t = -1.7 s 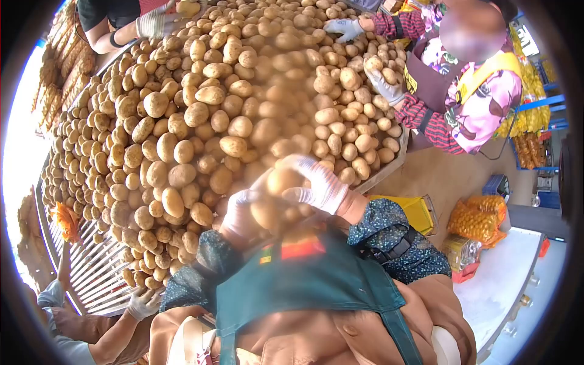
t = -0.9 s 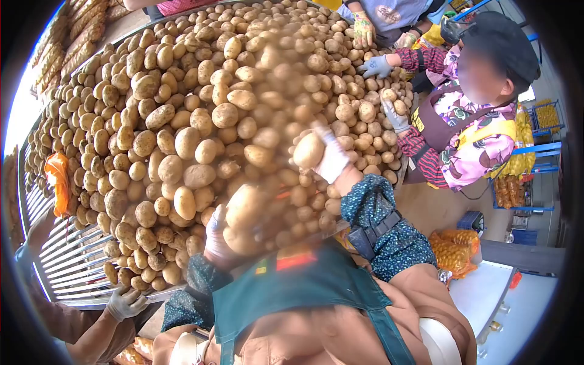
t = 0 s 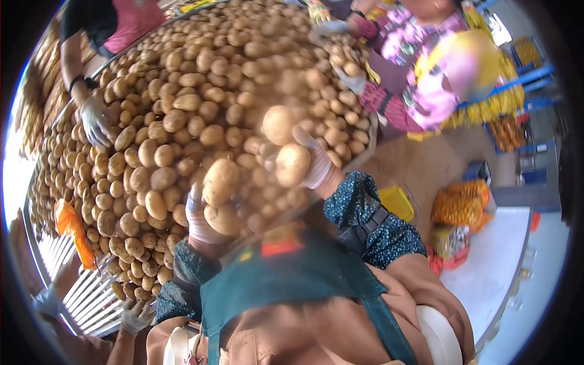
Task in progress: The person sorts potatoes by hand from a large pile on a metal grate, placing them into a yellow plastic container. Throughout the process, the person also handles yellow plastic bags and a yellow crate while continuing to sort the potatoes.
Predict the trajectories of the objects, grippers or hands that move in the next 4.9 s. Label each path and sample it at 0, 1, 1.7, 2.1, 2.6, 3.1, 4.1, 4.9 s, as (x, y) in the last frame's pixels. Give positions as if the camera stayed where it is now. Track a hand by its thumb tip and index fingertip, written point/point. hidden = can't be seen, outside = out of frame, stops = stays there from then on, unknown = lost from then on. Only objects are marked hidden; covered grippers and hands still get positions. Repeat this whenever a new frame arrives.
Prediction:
pair of large potatoes: (222, 194) (394, 225) hidden hidden hidden hidden hidden hidden
potato: (292, 165) (388, 243) hidden hidden hidden hidden hidden hidden
potato: (278, 125) (396, 229) hidden hidden hidden hidden hidden hidden
pair of potatoes: hidden hidden hidden hidden hidden hidden (221, 163) (223, 182)
left hand: (192, 179)/(228, 164) (404, 210)/(402, 216) (326, 197)/(320, 186) (239, 193)/(236, 182) (227, 166)/(233, 161) (226, 149)/(223, 133) (192, 161)/(215, 144) (203, 170)/(236, 150)
right hand: (301, 125)/(266, 133) (400, 229)/(389, 229) (377, 195)/(373, 192) (269, 121)/(267, 110) (263, 116)/(263, 106) (257, 126)/(256, 107) (251, 107)/(253, 101) (254, 106)/(263, 93)

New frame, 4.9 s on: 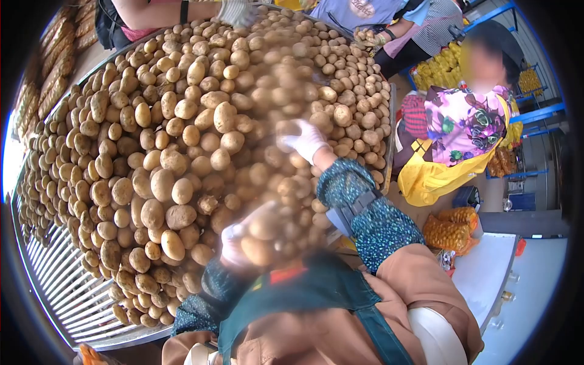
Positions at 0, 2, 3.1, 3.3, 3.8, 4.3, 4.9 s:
handful of potatoes: hidden hidden hidden (267, 189) (275, 198) stops
potato: hidden hidden hidden (322, 118) (298, 153) hidden hidden
left hand: (239, 224)/(273, 201) (399, 256)/(390, 250) (259, 163)/(249, 141) (247, 185)/(264, 167) (257, 173)/(274, 169) (267, 177)/(293, 179) (258, 178)/(285, 174)
right hand: (280, 139)/(288, 124) (350, 330)/(350, 325) (327, 158)/(334, 144) (315, 127)/(331, 112) (304, 170)/(300, 138) (300, 168)/(295, 152) (320, 139)/(324, 124)

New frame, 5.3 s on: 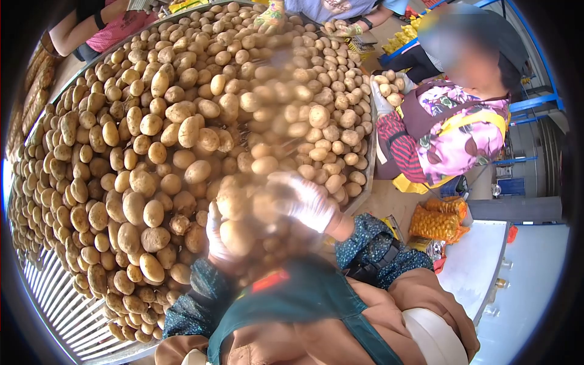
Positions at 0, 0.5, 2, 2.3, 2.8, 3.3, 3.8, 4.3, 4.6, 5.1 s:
handful of potatoes: (239, 219) (240, 229) (244, 246) (264, 255) (349, 267) (399, 258) hidden hidden hidden hidden
potato: (269, 203) (264, 224) (268, 242) (285, 250) (359, 268) hidden hidden hidden hidden hidden
potato: (318, 116) (321, 116) (318, 171) (325, 233) (380, 289) (395, 271) hidden hidden hidden hidden
potato: hidden hidden (303, 143) (313, 187) (369, 256) hidden hidden hidden hidden hidden
left hand: (208, 201)/(246, 188) (200, 217)/(241, 202) (201, 232)/(245, 219) (219, 244)/(270, 229) (344, 249)/(356, 249) (404, 249)/(404, 253) (333, 258)/(326, 247) (233, 262)/(220, 246) (210, 184)/(209, 160) (206, 245)/(220, 226)
right hand: (275, 198)/(275, 170) (325, 108)/(327, 99) (303, 149)/(308, 133) (321, 193)/(308, 185) (376, 260)/(363, 251) (396, 263)/(389, 260) (383, 243)/(373, 243) (257, 234)/(242, 220) (261, 218)/(253, 200) (239, 158)/(233, 144)

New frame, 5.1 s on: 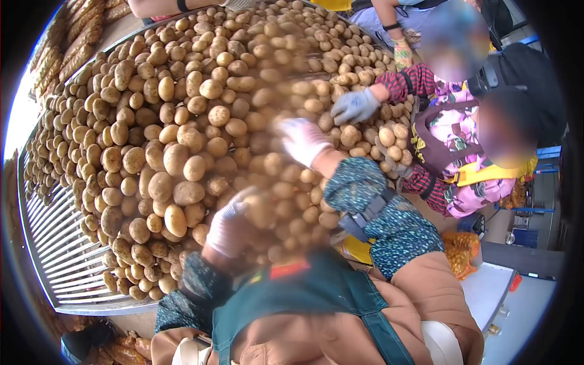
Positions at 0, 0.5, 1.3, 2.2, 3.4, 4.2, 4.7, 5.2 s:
handful of potatoes: (262, 210) (249, 223) (238, 218) (242, 230) (249, 242) (365, 252) (404, 271) hidden
potato: hidden (263, 121) (239, 205) (234, 216) (242, 227) (368, 239) (410, 266) hidden
potato: hidden hidden (275, 102) (259, 227) (266, 239) (373, 257) hidden hidden
pair of potatoes: hidden hidden hidden hidden hidden (389, 267) (395, 280) hidden
left hand: (245, 200)/(259, 189) (243, 204)/(254, 182) (210, 196)/(253, 193) (207, 207)/(248, 204) (216, 219)/(257, 217) (364, 228)/(378, 232) (412, 258)/(409, 266) (373, 255)/(368, 249)
right hand: (285, 137)/(282, 125) (258, 137)/(268, 115) (262, 113)/(273, 102) (294, 171)/(295, 157) (310, 173)/(308, 159) (401, 255)/(390, 243) (405, 278)/(398, 274) (387, 259)/(387, 251)

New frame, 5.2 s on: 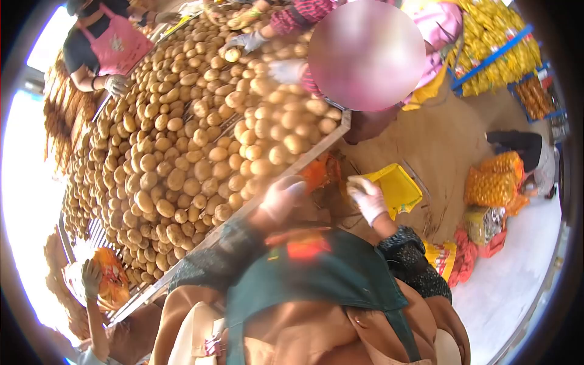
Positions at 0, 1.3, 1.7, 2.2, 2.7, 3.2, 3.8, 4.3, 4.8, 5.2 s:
oval potato: hidden (193, 178) (192, 184) (186, 191) (180, 189) (169, 187) (155, 169) (153, 172) (151, 176) (150, 192)
potato: hidden hidden hidden hidden hidden (182, 145) (171, 160) (163, 159) (155, 159) (154, 170)
left hand: (303, 184)/(305, 180) (187, 159)/(200, 158) (187, 167)/(199, 168) (182, 171)/(194, 174) (175, 173)/(185, 173) (157, 171)/(177, 158) (149, 168)/(168, 145) (171, 177)/(182, 152) (143, 171)/(166, 151) (136, 174)/(165, 157)
right hand: (348, 190)/(347, 181) (243, 138)/(252, 108) (244, 102)/(259, 73) (199, 150)/(187, 144) (189, 127)/(185, 114) (181, 144)/(180, 127) (167, 165)/(164, 160) (171, 173)/(171, 170) (168, 146)/(174, 146) (183, 147)/(177, 137)

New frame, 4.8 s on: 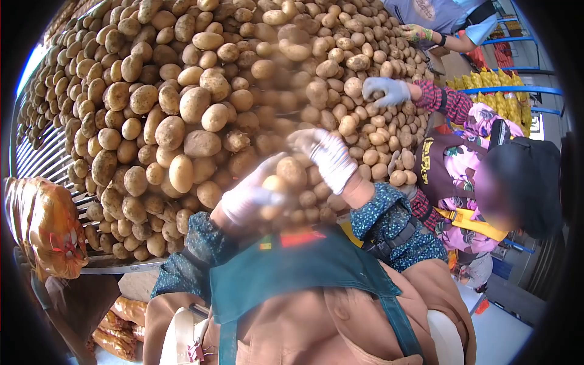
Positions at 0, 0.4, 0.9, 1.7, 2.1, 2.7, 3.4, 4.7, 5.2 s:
oval potato: (272, 193) (258, 214) (253, 209) (272, 219) (328, 232) (384, 258) hidden hidden hidden
potato: (291, 173) (278, 185) (271, 181) (287, 189) (346, 214) (392, 256) hidden hidden hidden
potato: hidden hidden (292, 117) (335, 181) (376, 227) (371, 267) hidden hidden hidden
oval potato: hidden hidden hidden (323, 152) (369, 216) (379, 259) hidden hidden hidden
left hand: (285, 196)/(295, 159) (252, 182)/(284, 163) (249, 177)/(269, 158) (272, 182)/(295, 176) (342, 208)/(345, 195) (392, 254)/(388, 254) (284, 228)/(280, 216) (244, 199)/(263, 191) (244, 184)/(269, 194)
right hand: (293, 147)/(290, 146) (266, 126)/(262, 106) (282, 96)/(277, 97) (337, 172)/(320, 136) (365, 231)/(375, 206) (374, 264)/(380, 260) (333, 221)/(332, 213) (310, 183)/(313, 164) (314, 177)/(313, 156)

